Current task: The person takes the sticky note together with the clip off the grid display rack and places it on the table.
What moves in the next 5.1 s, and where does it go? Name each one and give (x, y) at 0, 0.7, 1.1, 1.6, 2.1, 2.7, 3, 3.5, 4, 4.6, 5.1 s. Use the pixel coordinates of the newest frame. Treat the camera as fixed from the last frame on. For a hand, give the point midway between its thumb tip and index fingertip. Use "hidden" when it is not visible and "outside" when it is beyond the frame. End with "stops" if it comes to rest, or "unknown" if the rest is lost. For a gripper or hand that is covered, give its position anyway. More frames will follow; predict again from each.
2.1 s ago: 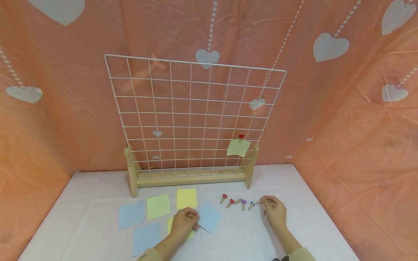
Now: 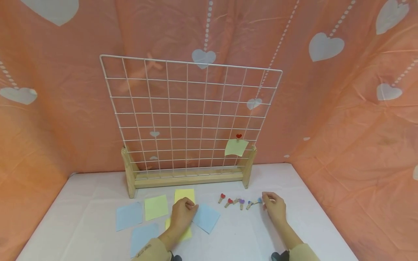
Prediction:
light green sticky note: (236, 148) (236, 148) (236, 148) (236, 148) (236, 148) (236, 148) (236, 148) (234, 148) (234, 148) (235, 153) (230, 161)
left hand: (194, 207) (198, 195) (201, 184) (205, 171) (213, 161) (221, 154) (223, 153) (224, 154) (224, 154) (223, 158) (218, 167)
right hand: (261, 194) (253, 182) (250, 171) (245, 159) (241, 147) (239, 139) (238, 135) (235, 133) (237, 134) stops

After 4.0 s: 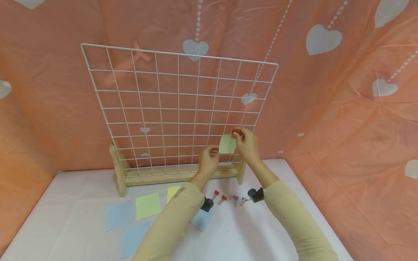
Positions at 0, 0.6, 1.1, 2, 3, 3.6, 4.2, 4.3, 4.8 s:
light green sticky note: (228, 144) (229, 150) (224, 158) (210, 177) (197, 192) (189, 202) (180, 210) (178, 210) (168, 213)
wooden clip with red heart: (234, 133) (234, 134) (236, 136) (236, 159) (236, 181) (234, 192) (235, 199) (235, 199) (234, 205)
left hand: (218, 151) (217, 155) (212, 164) (197, 183) (184, 198) (177, 208) (167, 215) (166, 216) (155, 220)
right hand: (231, 131) (231, 131) (233, 131) (234, 157) (234, 179) (233, 190) (233, 197) (233, 198) (233, 203)

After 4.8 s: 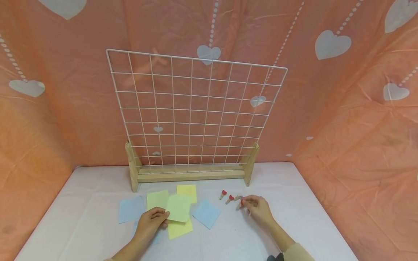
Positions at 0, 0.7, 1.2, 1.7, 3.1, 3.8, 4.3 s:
light green sticky note: (178, 208) (167, 208) (165, 212) (162, 213) (124, 228) (108, 242) hidden
left hand: (166, 213) (156, 214) (155, 219) (150, 219) (111, 238) (94, 245) unknown

